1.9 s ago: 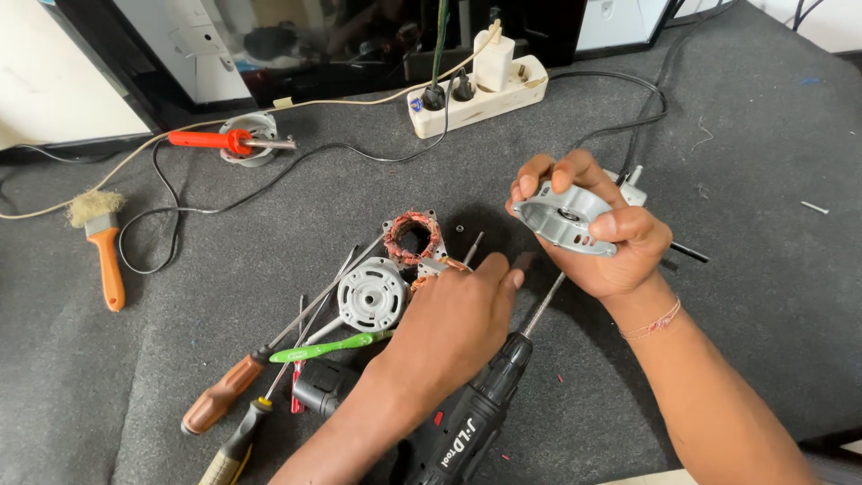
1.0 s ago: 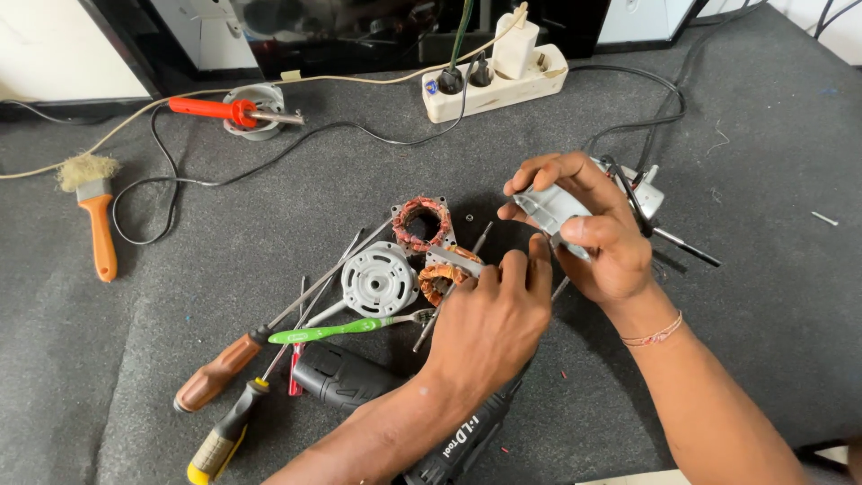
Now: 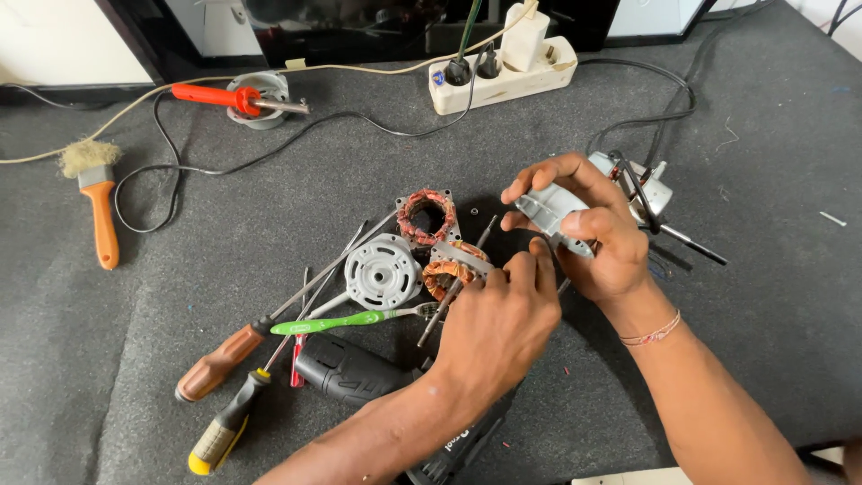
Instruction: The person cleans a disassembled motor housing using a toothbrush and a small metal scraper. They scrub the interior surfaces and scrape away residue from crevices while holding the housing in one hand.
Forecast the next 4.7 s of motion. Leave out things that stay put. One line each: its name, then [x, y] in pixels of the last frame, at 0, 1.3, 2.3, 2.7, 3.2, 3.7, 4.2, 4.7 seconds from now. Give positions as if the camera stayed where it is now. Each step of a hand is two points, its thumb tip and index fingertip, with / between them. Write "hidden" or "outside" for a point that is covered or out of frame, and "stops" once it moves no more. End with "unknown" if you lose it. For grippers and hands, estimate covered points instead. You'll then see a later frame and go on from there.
left hand: [527, 279]/[526, 234] [527, 276]/[529, 237] [525, 277]/[527, 237] [529, 281]/[528, 242] [526, 282]/[525, 241] [527, 284]/[529, 239] [527, 286]/[524, 266] [533, 289]/[530, 252]
right hand: [574, 232]/[538, 188] [575, 236]/[538, 193] [571, 242]/[537, 196] [575, 247]/[538, 196] [571, 248]/[535, 200] [574, 246]/[536, 201] [567, 253]/[528, 205] [570, 251]/[530, 207]

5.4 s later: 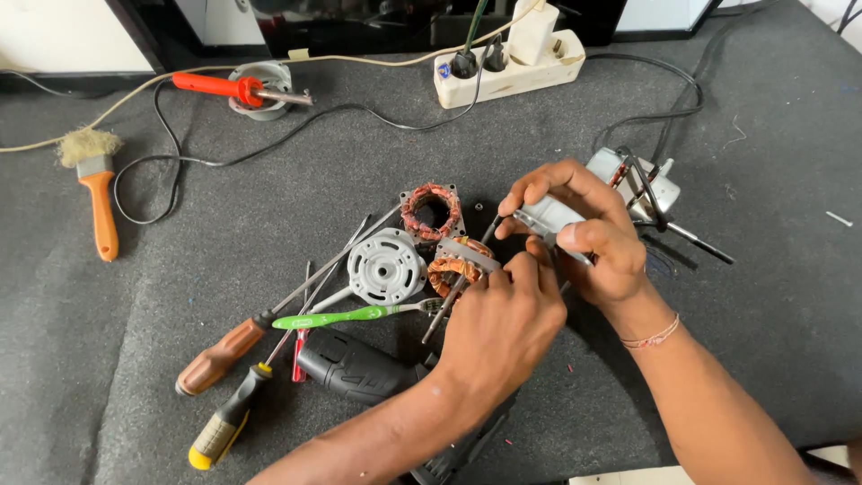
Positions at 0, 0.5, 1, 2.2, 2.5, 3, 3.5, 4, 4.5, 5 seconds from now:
silver motor housing cover: [554, 222] [563, 225] [561, 227] [598, 231] [597, 232] [591, 232] [589, 236] [585, 238] [587, 233] [593, 232]
small flat metal scraper: [547, 244] [567, 256] [556, 247] [552, 242] [554, 241] [562, 249] [551, 242] [554, 246] [567, 259] [571, 259]
left hand: [529, 280]/[523, 242] [546, 289]/[545, 263] [531, 284]/[525, 268] [552, 272]/[563, 294] [549, 272]/[560, 294] [554, 277]/[547, 271] [556, 276]/[551, 274] [551, 279]/[541, 268] [554, 285]/[560, 308] [558, 283]/[562, 310]
right hand: [568, 246]/[531, 202] [582, 251]/[540, 206] [580, 259]/[539, 209] [631, 255]/[588, 208] [627, 253]/[587, 205] [614, 260]/[574, 207] [613, 265]/[573, 215] [607, 262]/[565, 215] [616, 255]/[573, 206] [625, 250]/[585, 204]

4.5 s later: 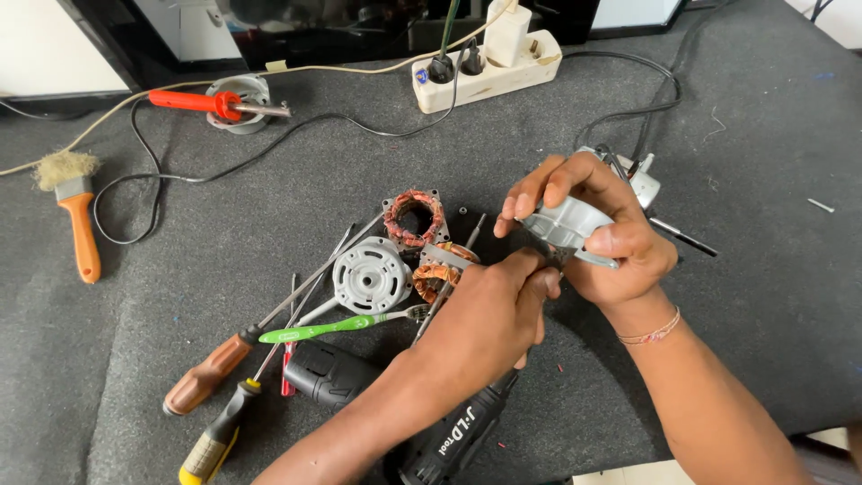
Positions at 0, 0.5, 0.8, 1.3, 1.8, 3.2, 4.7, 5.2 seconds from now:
small flat metal scraper: [555, 255] [559, 255] [548, 248] [538, 240] [557, 253] [552, 249] stops
left hand: [543, 281]/[550, 303] [547, 279]/[553, 306] [540, 279]/[542, 279] [537, 270]/[542, 271] [546, 281]/[559, 291] [542, 282]/[551, 288] [529, 283]/[533, 266] [543, 274]/[537, 259]
right hand: [601, 249]/[557, 201] [609, 244]/[568, 199] [605, 249]/[564, 202] [605, 252]/[564, 205] [602, 256]/[561, 206] [599, 258]/[563, 210] [580, 263]/[543, 215] [595, 251]/[552, 205]

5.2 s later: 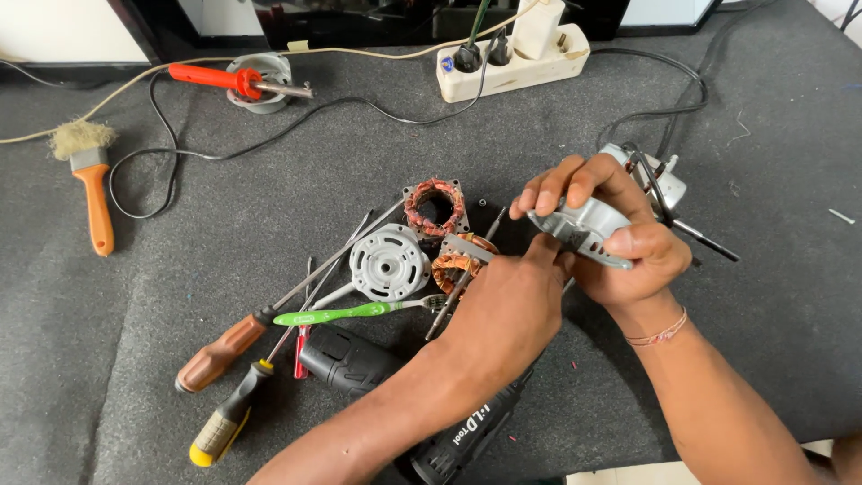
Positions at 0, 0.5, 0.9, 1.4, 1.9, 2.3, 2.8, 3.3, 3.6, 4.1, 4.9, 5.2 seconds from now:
silver motor housing cover: [583, 229] [568, 208] [581, 218] [602, 230] [595, 230] [594, 229] [593, 231] [597, 232] [601, 227] [599, 218] [620, 200] [624, 199]
small flat metal scraper: [566, 244] [556, 234] [561, 234] [574, 249] [570, 247] [576, 252] [576, 254] [579, 258] [584, 260] [582, 254] [581, 244] [574, 237]
left hand: [560, 272]/[553, 256] [550, 253]/[528, 255] [550, 258]/[531, 253] [559, 270]/[556, 271] [560, 268]/[554, 269] [563, 275]/[559, 276] [562, 276]/[557, 276] [566, 276]/[565, 279] [568, 278]/[572, 301] [573, 273]/[572, 298] [576, 265]/[573, 286] [568, 256]/[566, 275]
right hand: [618, 250]/[577, 202] [611, 200]/[531, 156] [621, 202]/[578, 188] [636, 199]/[567, 215] [621, 205]/[575, 220] [611, 210]/[568, 225] [610, 218]/[564, 227] [614, 220]/[567, 227] [622, 218]/[577, 223] [645, 192]/[583, 188] [647, 201]/[645, 153] [650, 204]/[652, 153]

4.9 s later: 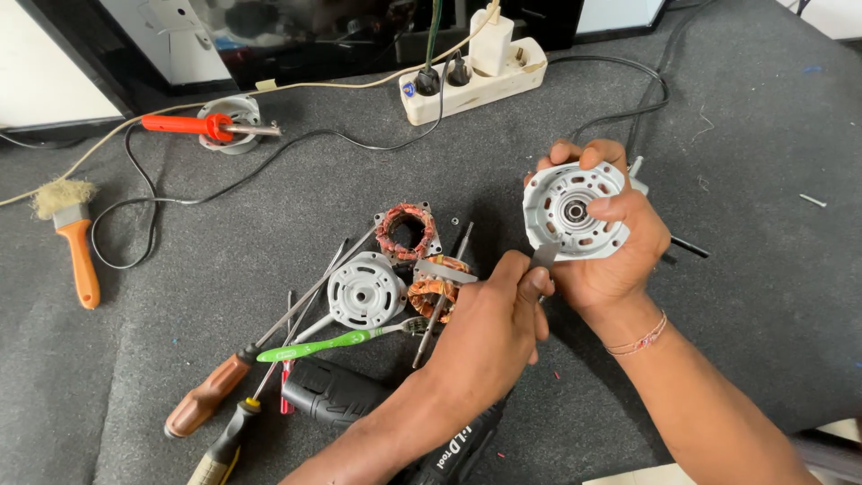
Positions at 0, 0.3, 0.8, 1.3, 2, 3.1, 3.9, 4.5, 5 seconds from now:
silver motor housing cover: [575, 210] [579, 208] [579, 207] [552, 229] [556, 258] [562, 263] [551, 269] stops
small flat metal scraper: [544, 256] [538, 250] [539, 254] [529, 258] [544, 273] [564, 283] [560, 285] stops
left hand: [540, 278]/[542, 298] [533, 270]/[535, 288] [535, 277]/[538, 293] [522, 278]/[510, 279] [532, 292]/[530, 290] [556, 305]/[560, 325] [553, 304]/[558, 326] [551, 306]/[556, 329] [545, 305]/[550, 323]
right hand: [600, 209]/[592, 163] [604, 212]/[600, 162] [602, 210]/[598, 162] [573, 206]/[557, 187] [559, 232]/[533, 252] [606, 212]/[568, 265] [600, 203]/[559, 273] [603, 201]/[556, 270] [600, 202]/[552, 270]

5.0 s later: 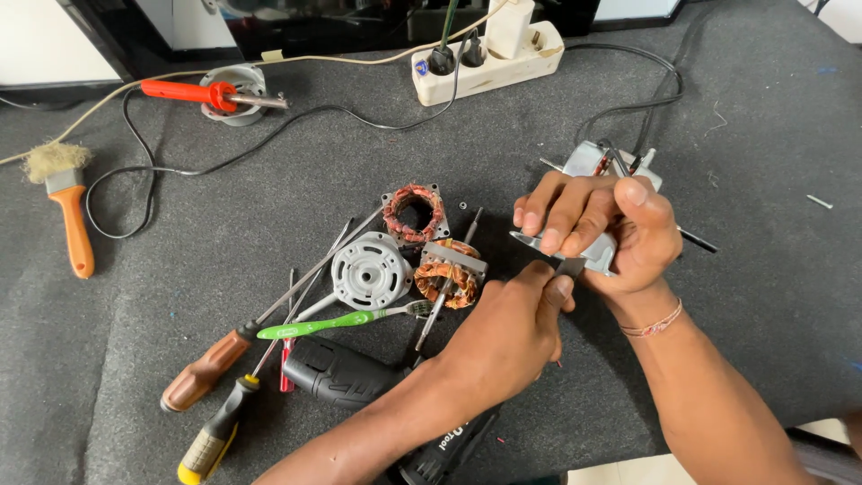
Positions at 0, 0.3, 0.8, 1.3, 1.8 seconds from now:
silver motor housing cover: [571, 251] [570, 251] [564, 258] [575, 233] [613, 202]
small flat metal scraper: [570, 269] [559, 264] [566, 272] [562, 265] [550, 256]
left hand: [558, 289]/[562, 309] [557, 282]/[562, 299] [568, 287]/[572, 314] [550, 285]/[535, 287] [540, 276]/[524, 282]
right hand: [629, 185]/[574, 252] [630, 182]/[576, 256] [611, 191]/[562, 263] [645, 163]/[580, 227] [694, 126]/[641, 167]

